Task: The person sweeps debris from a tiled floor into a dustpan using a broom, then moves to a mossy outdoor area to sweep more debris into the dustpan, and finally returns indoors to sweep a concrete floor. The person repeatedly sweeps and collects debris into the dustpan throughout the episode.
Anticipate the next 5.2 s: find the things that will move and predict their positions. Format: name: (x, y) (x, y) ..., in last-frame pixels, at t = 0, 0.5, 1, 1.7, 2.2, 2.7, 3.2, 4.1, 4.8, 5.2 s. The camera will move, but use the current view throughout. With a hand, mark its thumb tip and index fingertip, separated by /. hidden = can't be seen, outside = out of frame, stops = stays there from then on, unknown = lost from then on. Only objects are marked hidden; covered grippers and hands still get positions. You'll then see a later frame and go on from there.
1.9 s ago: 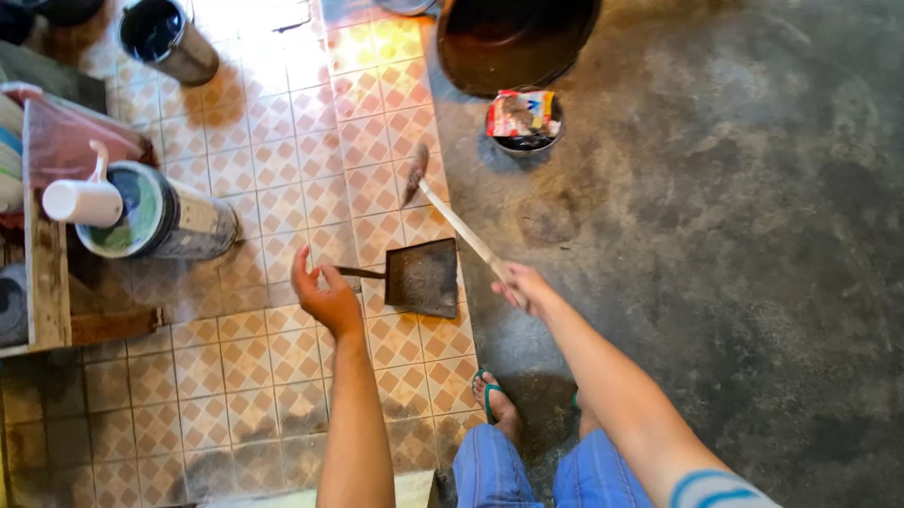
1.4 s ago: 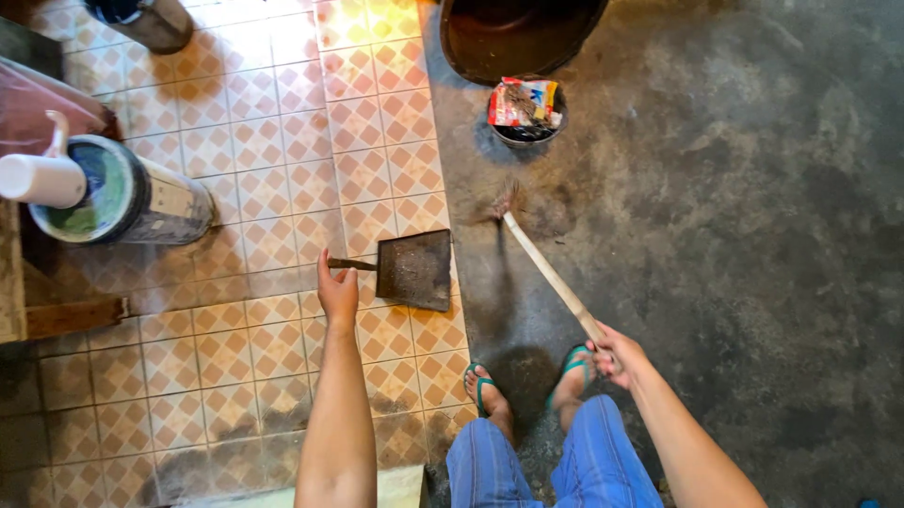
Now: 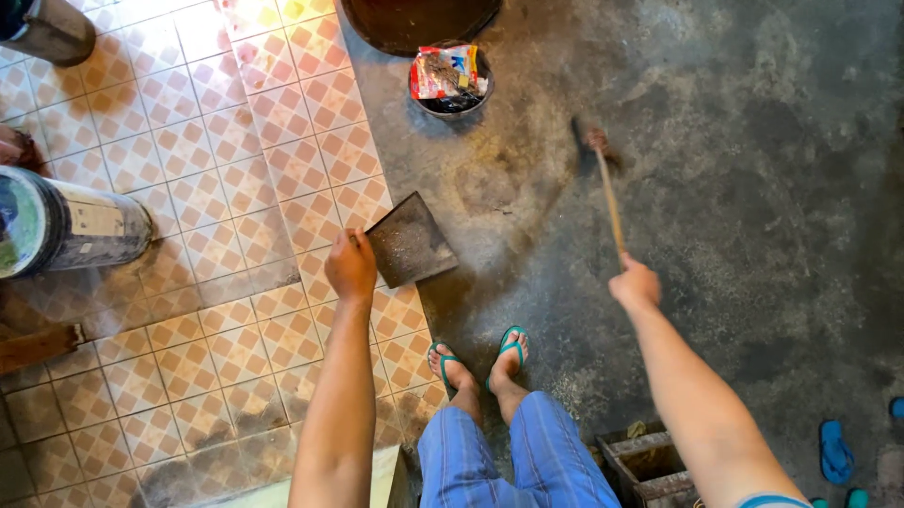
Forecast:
wooden-handled broom: (610, 198) (482, 297) (615, 260) (593, 250) (509, 299) (578, 274) (453, 315) (534, 214) (557, 157) (569, 96)
dark long-handled dustpan: (410, 243) (424, 242) (410, 251) (400, 253) (398, 255) (393, 254) (387, 259) (371, 273) (379, 216) (412, 111)
left hand: (358, 230)/(357, 236) (396, 219)/(390, 231) (378, 233)/(370, 243) (363, 240)/(355, 248) (368, 244)/(360, 249) (351, 247)/(347, 255) (345, 258)/(342, 264) (339, 253)/(329, 254) (330, 119)/(321, 136) outside
right hand: (620, 279)/(620, 254) (537, 390)/(519, 357) (616, 337)/(620, 315) (601, 347)/(605, 323) (511, 389)/(521, 367) (586, 372)/(596, 344) (502, 404)/(502, 372) (547, 289)/(560, 270) (573, 234)/(587, 215) (586, 164)/(597, 152)

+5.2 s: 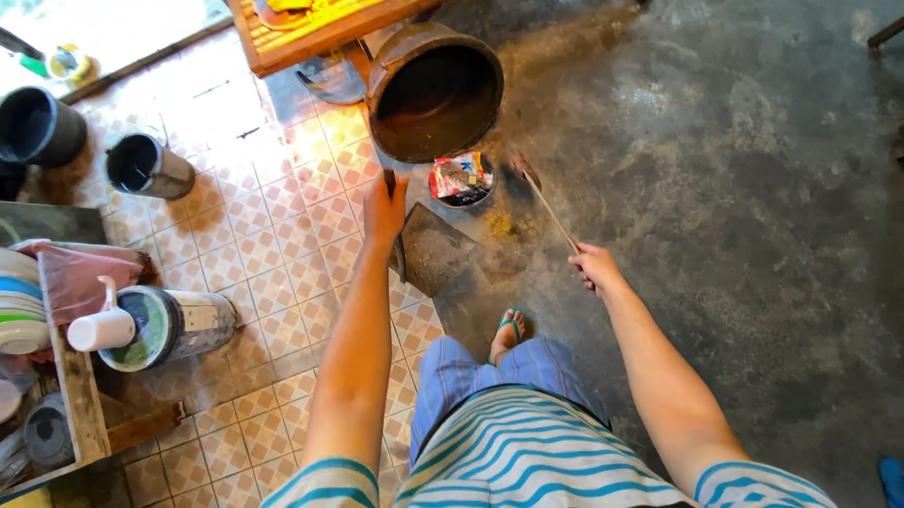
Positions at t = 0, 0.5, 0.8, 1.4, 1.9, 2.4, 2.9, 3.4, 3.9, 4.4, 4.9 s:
wooden-handled broom: (548, 209) (535, 181) (517, 175) (515, 173) (512, 173) (519, 175) (526, 179) (525, 174) (536, 185) (570, 154) (549, 136)
dark long-handled dustpan: (432, 250) (432, 199) (426, 173) (430, 145) (440, 141) (442, 143) (451, 136) (441, 156) (441, 160) (456, 161) (492, 165)
left hand: (405, 178)/(395, 189) (427, 111)/(411, 120) (440, 77)/(426, 87) (456, 25)/(446, 28) (491, 23)/(477, 19) (502, 14)/(488, 10) (497, 16)/(482, 12) (495, 32)/(480, 28) (475, 46)/(459, 42) (446, 93)/(429, 94) (443, 157)/(435, 160)
right hand: (566, 258)/(577, 245) (549, 239)/(560, 229) (526, 234)/(540, 228) (513, 238)/(528, 228) (513, 236)/(527, 226) (520, 242)/(535, 231) (525, 243)/(540, 233) (525, 240)/(538, 228) (537, 252)/(547, 240) (564, 213)/(577, 202) (550, 198)/(556, 183)

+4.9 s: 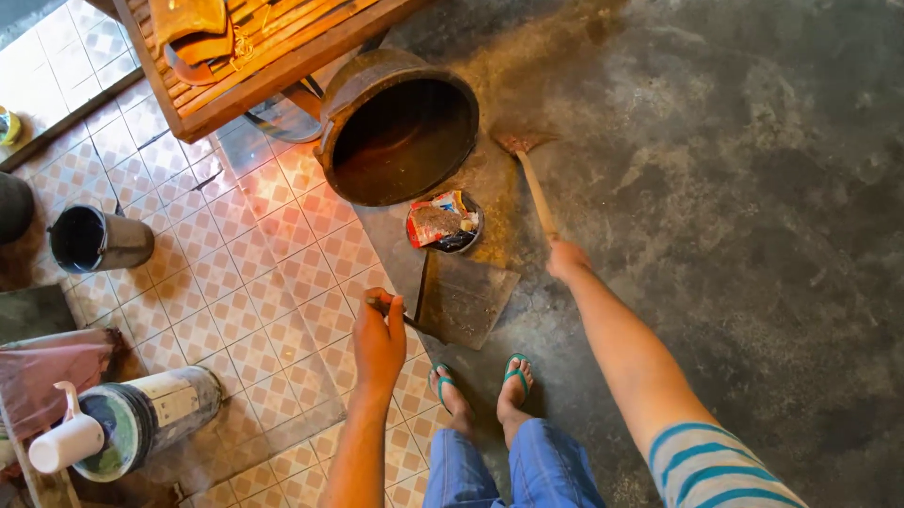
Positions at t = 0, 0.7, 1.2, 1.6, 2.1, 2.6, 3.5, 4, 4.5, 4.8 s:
wooden-handled broom: (537, 190) (531, 200) (523, 343) (615, 263) (496, 379) (613, 323) (531, 321) (443, 342) (386, 355) (370, 288)
dark long-handled dustpan: (463, 298) (456, 329) (448, 331) (440, 329) (444, 335) (429, 345) (392, 344) (379, 348) (346, 358) (327, 356)
left hand: (398, 298)/(387, 303) (425, 336)/(417, 339) (424, 341)/(418, 342) (414, 330)/(408, 328) (423, 328)/(420, 325) (390, 341)/(385, 338) (349, 349)/(344, 348) (325, 364)/(320, 362) (298, 377)/(295, 378) (282, 380)/(280, 380)
right hand: (546, 267)/(550, 245) (557, 279)/(555, 253) (567, 440)/(565, 408) (618, 338)/(625, 318) (549, 475)/(541, 442) (613, 402)/(623, 380) (533, 405)/(540, 383) (486, 425)/(483, 398) (452, 437)/(446, 412) (415, 346)/(413, 325)

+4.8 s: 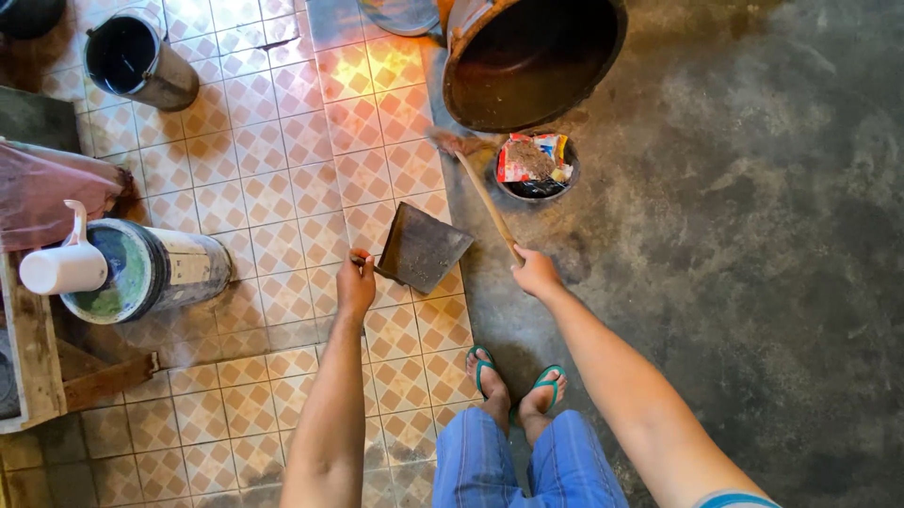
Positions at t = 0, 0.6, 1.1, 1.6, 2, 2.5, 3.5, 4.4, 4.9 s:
wooden-handled broom: (483, 193) (484, 280) (588, 254) (694, 223) (705, 187) (731, 174) (623, 191) (387, 229) (341, 129)
dark long-handled dustpan: (422, 247) (416, 253) (441, 287) (535, 261) (591, 200) (622, 161) (531, 242) (310, 383) (232, 261)
left hand: (370, 257)/(366, 257) (376, 247)/(369, 249) (425, 216)/(414, 217) (540, 142)/(537, 133) (667, 15)/(651, 6) outside (501, 117)/(480, 84) (204, 299)/(200, 297) (105, 162)/(105, 159)
right hand: (513, 266)/(513, 246) (565, 384)/(557, 351) (667, 402)/(666, 361) (738, 354)/(743, 320) (752, 307)/(754, 278) (785, 291)/(780, 261) (727, 269)/(708, 240) (490, 294)/(489, 261) (424, 193)/(425, 160)

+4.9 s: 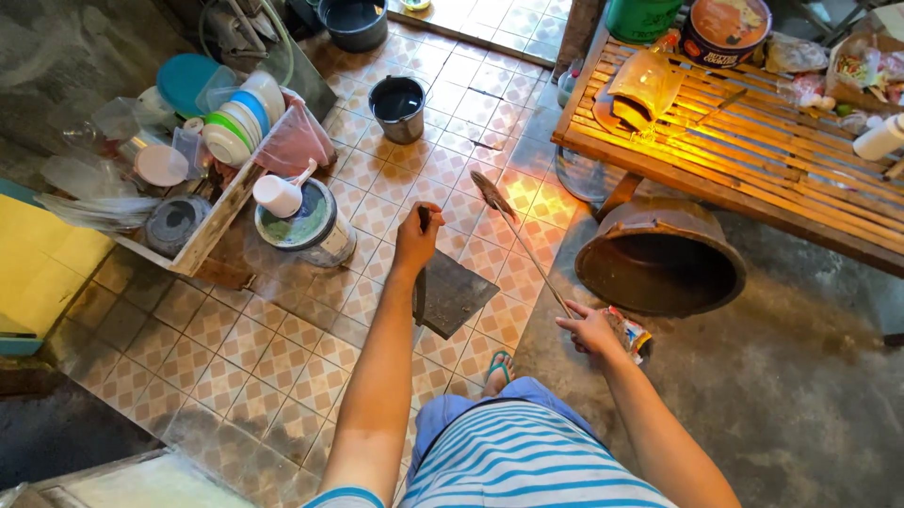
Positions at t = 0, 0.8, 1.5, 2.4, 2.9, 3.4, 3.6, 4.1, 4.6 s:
wooden-handled broom: (531, 255) (503, 132) (488, 69) outside outside outside outside outside outside
dark long-handled dustpan: (451, 294) (435, 159) (407, 60) outside outside outside outside outside outside
left hand: (439, 215)/(439, 213) (420, 95)/(423, 91) (411, 5)/(413, 2) outside outside outside outside outside outside
right hand: (556, 322)/(565, 302) (527, 191)/(539, 182) (503, 121)/(515, 116) (502, 26)/(515, 28) outside outside outside outside outside

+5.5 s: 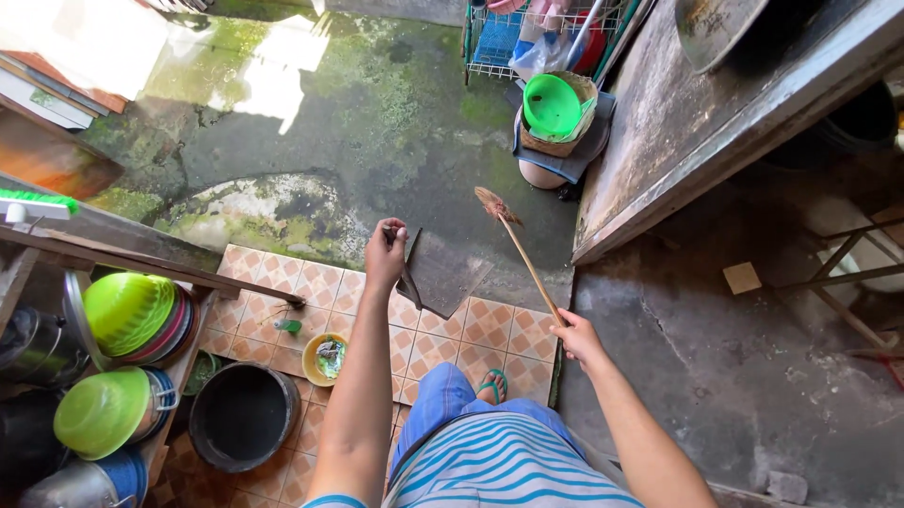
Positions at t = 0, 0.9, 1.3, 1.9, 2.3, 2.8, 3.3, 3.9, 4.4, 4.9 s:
wooden-handled broom: (524, 255) (463, 157) (444, 112) (442, 53) (453, 95) (454, 49) (467, 123) (471, 118) (491, 87) (462, 113)
dark long-handled dustpan: (444, 275) (418, 186) (417, 143) (413, 95) (409, 98) (414, 103) (421, 112) (421, 119) (418, 126) (413, 132)
left hand: (402, 230)/(403, 226) (406, 167)/(405, 163) (399, 140)/(399, 135) (394, 114)/(391, 107) (394, 122)/(392, 117) (397, 125)/(396, 120) (400, 133)/(398, 129) (403, 138)/(402, 133) (398, 143)/(396, 139) (395, 151)/(394, 146)
right hand: (551, 326)/(560, 310) (492, 205)/(501, 195) (474, 154)/(481, 149) (463, 87)/(466, 78) (489, 136)/(486, 132) (476, 90)/(473, 80) (510, 159)/(504, 151) (499, 164)/(494, 155) (504, 133)/(506, 123) (505, 158)/(498, 146)

